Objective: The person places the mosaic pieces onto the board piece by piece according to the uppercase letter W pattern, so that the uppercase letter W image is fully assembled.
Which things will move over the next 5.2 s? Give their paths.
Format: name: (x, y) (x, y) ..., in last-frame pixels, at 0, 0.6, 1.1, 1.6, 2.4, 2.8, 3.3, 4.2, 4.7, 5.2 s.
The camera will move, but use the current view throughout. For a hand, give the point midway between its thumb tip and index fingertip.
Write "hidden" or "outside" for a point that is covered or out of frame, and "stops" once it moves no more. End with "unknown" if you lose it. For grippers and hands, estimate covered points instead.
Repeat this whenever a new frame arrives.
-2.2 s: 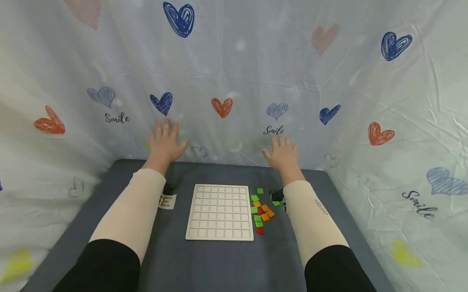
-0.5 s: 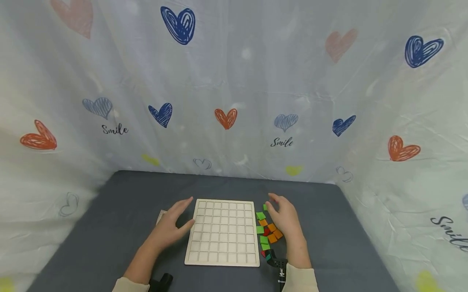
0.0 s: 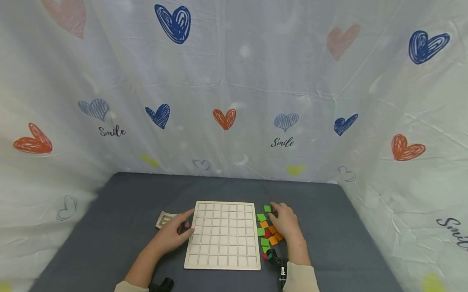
green square tile: (268, 208) (267, 210) (262, 207) (246, 211) (240, 222) stops
orange square tile: (273, 230) (273, 230) (273, 230) (273, 230) (273, 230) (273, 230) (273, 230) (273, 226) (274, 223) (276, 210)
right hand: (268, 209) (268, 211) (262, 209) (246, 213) (241, 224) (243, 221) (262, 211) (273, 224) (276, 225) (277, 212)

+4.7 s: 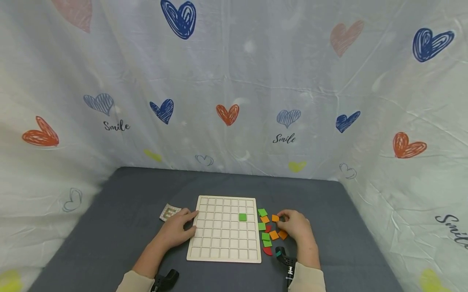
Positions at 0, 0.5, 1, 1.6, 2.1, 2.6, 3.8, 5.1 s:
orange square tile: (275, 218) (277, 206) (257, 210) (243, 225) stops
right hand: (277, 220) (278, 208) (258, 212) (243, 226) (242, 229) (244, 227) (242, 227) (265, 212)

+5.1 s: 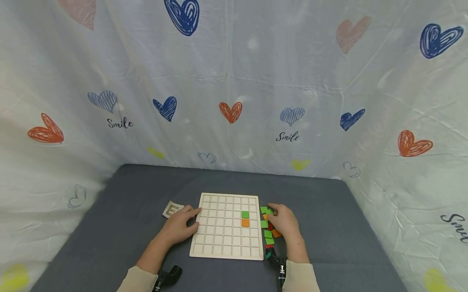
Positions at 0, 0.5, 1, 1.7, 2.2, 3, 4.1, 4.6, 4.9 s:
green square tile: (269, 212) (270, 212) (269, 206) (251, 229) (247, 236) (245, 232) stops
right hand: (268, 210) (271, 214) (269, 208) (253, 232) (249, 240) (248, 234) (273, 228) stops

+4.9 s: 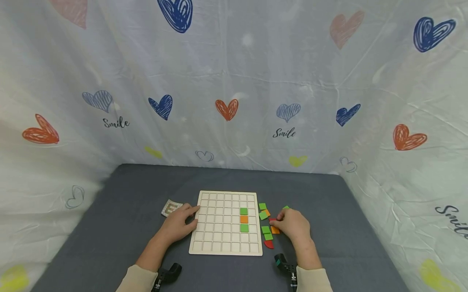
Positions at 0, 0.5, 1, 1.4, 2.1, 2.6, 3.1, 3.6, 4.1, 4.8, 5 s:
red quarter-circle tile: (272, 220) (271, 205) (275, 212) (276, 218) (278, 217) (278, 214) (269, 210) (247, 227) (245, 239) stops
right hand: (273, 223) (271, 212) (272, 214) (274, 218) (277, 215) (276, 217) (267, 214) (247, 229) (244, 241) stops

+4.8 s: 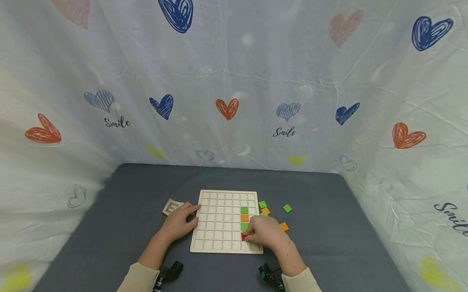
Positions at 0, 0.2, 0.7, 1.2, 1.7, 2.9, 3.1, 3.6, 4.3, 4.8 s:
green square tile: (263, 214) (263, 214) (263, 214) (263, 214) (263, 214) (266, 209) (261, 209) (240, 223) (236, 238) (235, 235)
right hand: (244, 239) (244, 238) (244, 240) (244, 236) (259, 217) (265, 211) (260, 212) (239, 224) (235, 243) (236, 235)

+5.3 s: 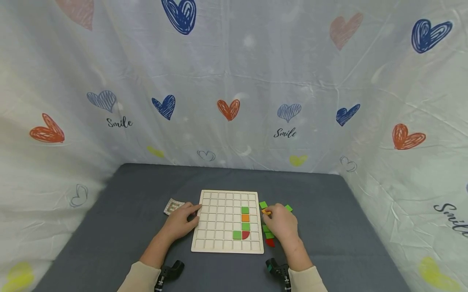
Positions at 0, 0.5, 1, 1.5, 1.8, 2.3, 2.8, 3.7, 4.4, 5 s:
orange square tile: (266, 212) (267, 212) (269, 207) (255, 207) (239, 216) (229, 235) stops
right hand: (263, 215) (265, 214) (268, 210) (253, 209) (238, 218) (228, 238) (227, 241) (231, 228) (282, 211) (285, 214)

